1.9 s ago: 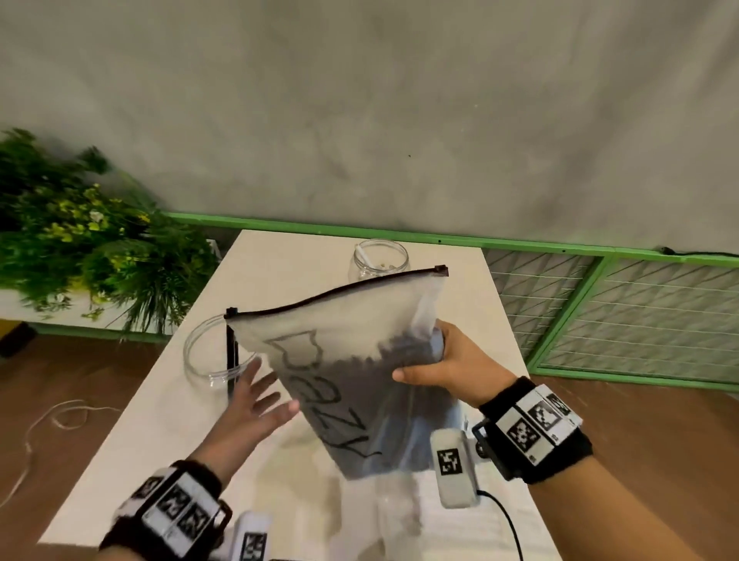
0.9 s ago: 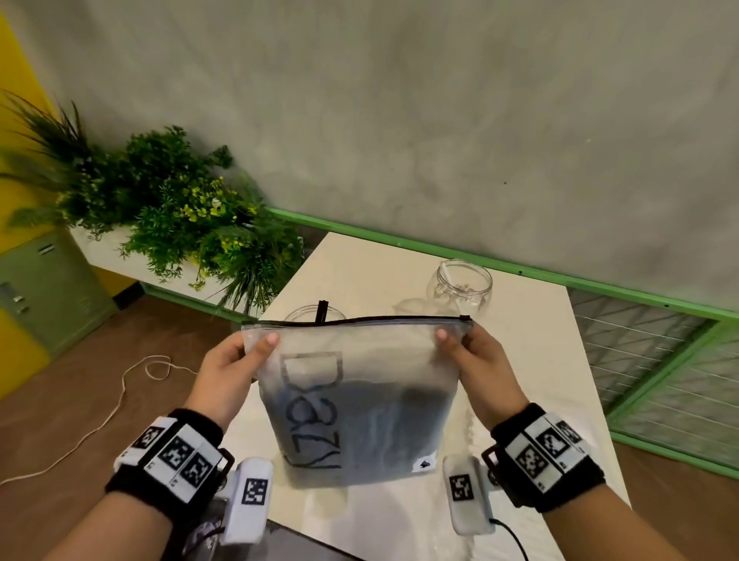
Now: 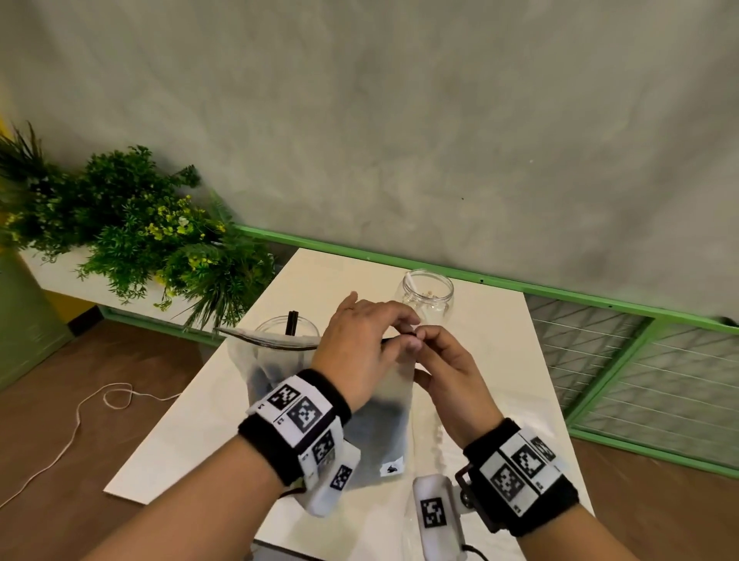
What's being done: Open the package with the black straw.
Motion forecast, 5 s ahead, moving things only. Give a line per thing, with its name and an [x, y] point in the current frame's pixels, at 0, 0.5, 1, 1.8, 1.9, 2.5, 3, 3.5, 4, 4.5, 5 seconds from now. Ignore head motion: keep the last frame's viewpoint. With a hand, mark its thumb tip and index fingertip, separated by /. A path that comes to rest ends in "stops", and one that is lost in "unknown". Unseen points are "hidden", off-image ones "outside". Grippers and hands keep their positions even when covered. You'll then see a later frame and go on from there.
frosted zip bag: [358, 416] [348, 408] [348, 419] [354, 415] [357, 414] [365, 431] [357, 440] [355, 446] [355, 449] [362, 451] [363, 465]
bundle of black straws: [379, 433] [352, 429] [354, 443] [352, 438] [354, 438] [335, 386] [344, 394] [351, 409] [355, 412] [360, 417] [365, 430]
left hand: [417, 335]/[416, 323] [239, 327]/[244, 319] [327, 360]/[321, 333] [329, 348]/[326, 356] [331, 358]/[320, 340] [340, 398]/[328, 328] [346, 397]/[333, 326] [315, 385]/[326, 338] [329, 397]/[330, 345] [333, 381]/[340, 382] [332, 383]/[330, 401]
right hand: [410, 340]/[411, 342] [449, 330]/[450, 331] [423, 329]/[425, 330] [414, 316]/[410, 316] [414, 316]/[412, 316] [377, 387]/[392, 387] [391, 442]/[384, 430] [381, 441]/[381, 422] [394, 439]/[373, 409] [421, 414]/[392, 392] [403, 412]/[381, 385]

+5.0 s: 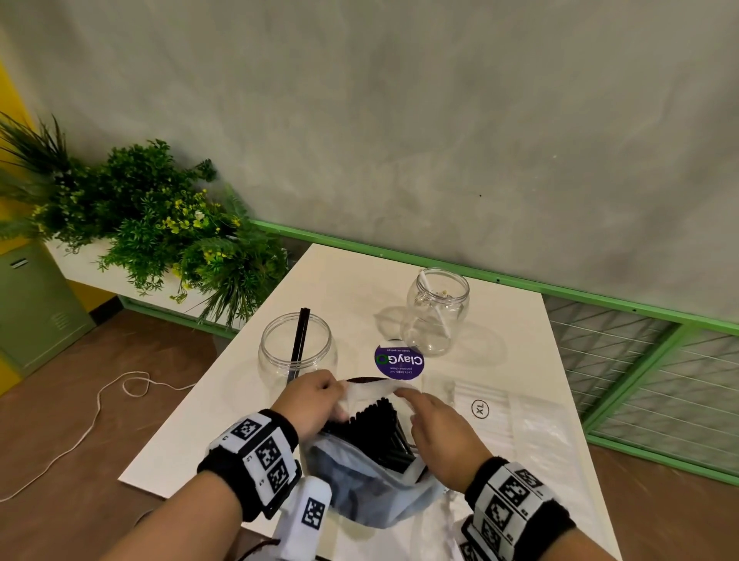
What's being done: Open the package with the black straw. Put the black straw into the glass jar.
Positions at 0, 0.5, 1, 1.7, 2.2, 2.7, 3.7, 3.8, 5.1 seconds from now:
frosted zip bag: [372, 468] [385, 479] [369, 483] [335, 447] [341, 446] [343, 451] [345, 458] [345, 461] [339, 479]
bundle of black straws: [374, 433] [375, 426] [369, 425] [350, 402] [354, 396] [342, 399] [348, 402] [345, 406] [340, 418]
left hand: [342, 383]/[339, 401] [379, 482]/[378, 379] [353, 441]/[358, 368] [293, 404]/[302, 386] [292, 416]/[305, 413] [304, 418]/[313, 386] [308, 400]/[303, 367] [303, 402]/[293, 389] [330, 410]/[337, 423]
right hand: [413, 415]/[392, 387] [408, 436]/[396, 401] [371, 464]/[381, 381] [383, 409]/[380, 369] [401, 406]/[385, 358] [340, 408]/[347, 366] [354, 407]/[369, 399] [355, 410]/[369, 402] [320, 445]/[331, 402]

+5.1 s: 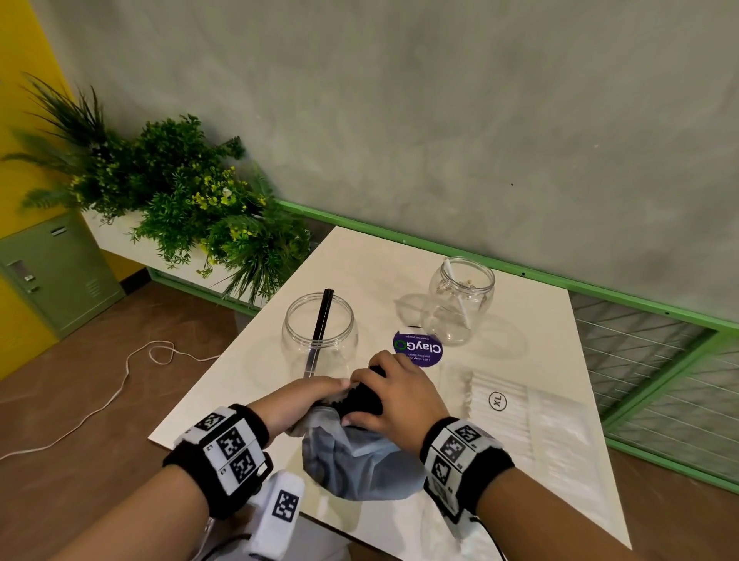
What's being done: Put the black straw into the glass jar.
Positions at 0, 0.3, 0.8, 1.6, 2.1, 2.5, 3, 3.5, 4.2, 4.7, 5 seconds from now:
bundle of black straws: [361, 398] [364, 398] [361, 396] [365, 392] [365, 393] [363, 393] [365, 395] [384, 379] [383, 385] [374, 396] [376, 399]
left hand: [352, 389]/[358, 402] [349, 409]/[354, 396] [323, 371]/[327, 382] [315, 418]/[319, 395] [328, 407]/[300, 408] [313, 404]/[320, 383] [311, 409]/[333, 390] [312, 423]/[340, 396] [348, 437]/[342, 407] [348, 427]/[332, 406] [341, 431]/[334, 406]
right hand: [341, 421]/[352, 382] [349, 409]/[365, 382] [355, 398]/[357, 378] [368, 395]/[372, 377] [369, 395]/[373, 377] [370, 396]/[371, 371] [357, 390]/[361, 374] [357, 499]/[355, 422] [384, 474]/[384, 452] [389, 445]/[382, 439] [385, 452]/[398, 419]

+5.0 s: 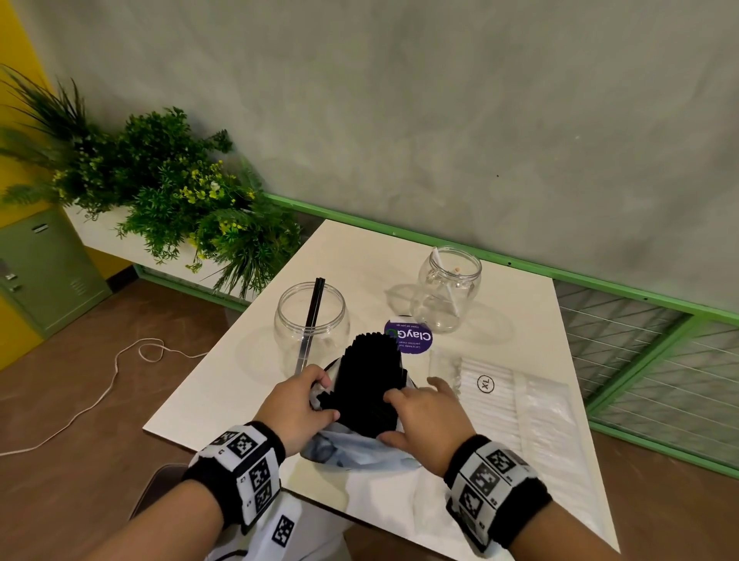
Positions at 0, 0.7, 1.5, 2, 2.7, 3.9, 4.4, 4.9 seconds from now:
frosted zip bag: [358, 446] [361, 442] [357, 447] [366, 443] [381, 436] [371, 431] [351, 440] [360, 436]
bundle of black straws: [368, 381] [375, 376] [376, 372] [379, 374] [390, 375] [378, 368] [378, 366] [374, 371]
left hand: [335, 412]/[328, 388] [340, 408]/[333, 387] [348, 410]/[355, 389] [356, 408]/[354, 394] [357, 404]/[355, 390] [340, 397]/[339, 381] [342, 404]/[344, 388] [348, 452]/[350, 377]
right hand: [378, 429]/[389, 400] [395, 434]/[380, 397] [370, 431]/[370, 395] [393, 403]/[399, 376] [438, 368]/[417, 356] [411, 362]/[420, 346] [361, 434]/[365, 414] [393, 463]/[385, 439]

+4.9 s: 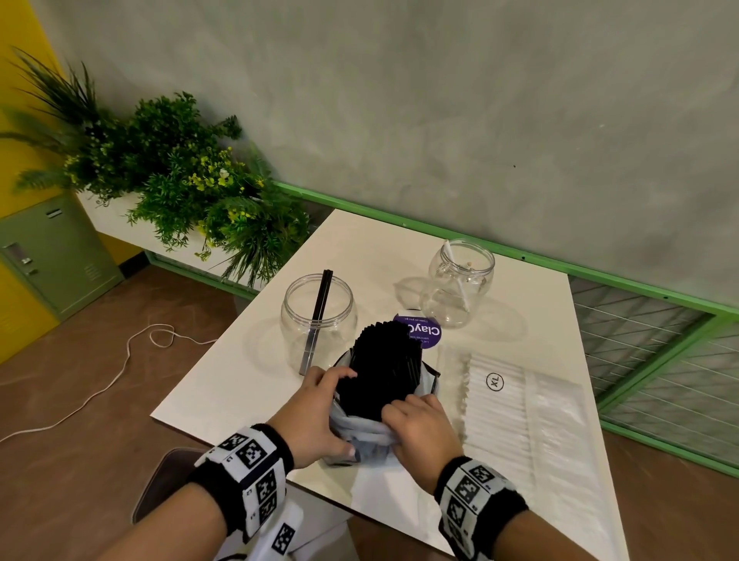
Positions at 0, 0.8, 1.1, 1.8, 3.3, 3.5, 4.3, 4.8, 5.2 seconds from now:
frosted zip bag: [365, 433] [360, 437] [360, 442] [379, 437] [383, 433] [364, 436] [364, 433] [373, 429] [363, 431]
bundle of black straws: [381, 368] [386, 367] [386, 367] [392, 368] [403, 367] [404, 359] stops
left hand: [353, 449]/[357, 373] [343, 426]/[366, 390] [357, 409]/[364, 387] [359, 407]/[361, 395] [358, 406]/[363, 394] [359, 405]/[366, 391] [376, 404]/[372, 380] [354, 417]/[357, 376] [358, 414]/[352, 391]
right hand: [398, 461]/[390, 436] [372, 424]/[380, 393] [367, 424]/[373, 402] [419, 375]/[417, 351] [437, 343]/[444, 312] [371, 435]/[381, 394] [387, 451]/[385, 424] [388, 409]/[380, 392] [376, 413]/[377, 368]

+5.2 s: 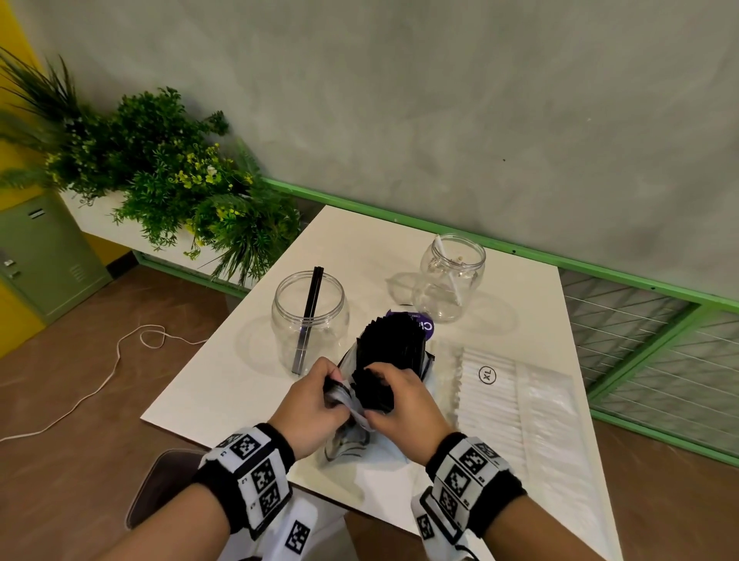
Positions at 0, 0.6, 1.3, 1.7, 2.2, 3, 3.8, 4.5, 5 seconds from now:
frosted zip bag: [352, 428] [348, 432] [378, 424] [353, 426] [357, 421] [364, 434] [373, 441] [383, 432] [360, 447]
bundle of black straws: [388, 354] [385, 352] [387, 351] [391, 348] [382, 356] [388, 354] [391, 354] [403, 363] [399, 358]
left hand: [347, 411]/[341, 388] [327, 399]/[340, 379] [321, 400]/[345, 384] [322, 405]/[349, 382] [336, 408]/[353, 365] [360, 410]/[366, 366] [380, 404]/[378, 400] [365, 409]/[368, 405] [364, 419]/[372, 392]
right hand: [366, 409]/[366, 364] [350, 403]/[360, 383] [420, 354]/[411, 329] [345, 450]/[353, 402] [374, 442]/[383, 417] [376, 416]/[381, 375] [374, 413]/[387, 402] [434, 371]/[443, 327] [374, 423]/[367, 388]

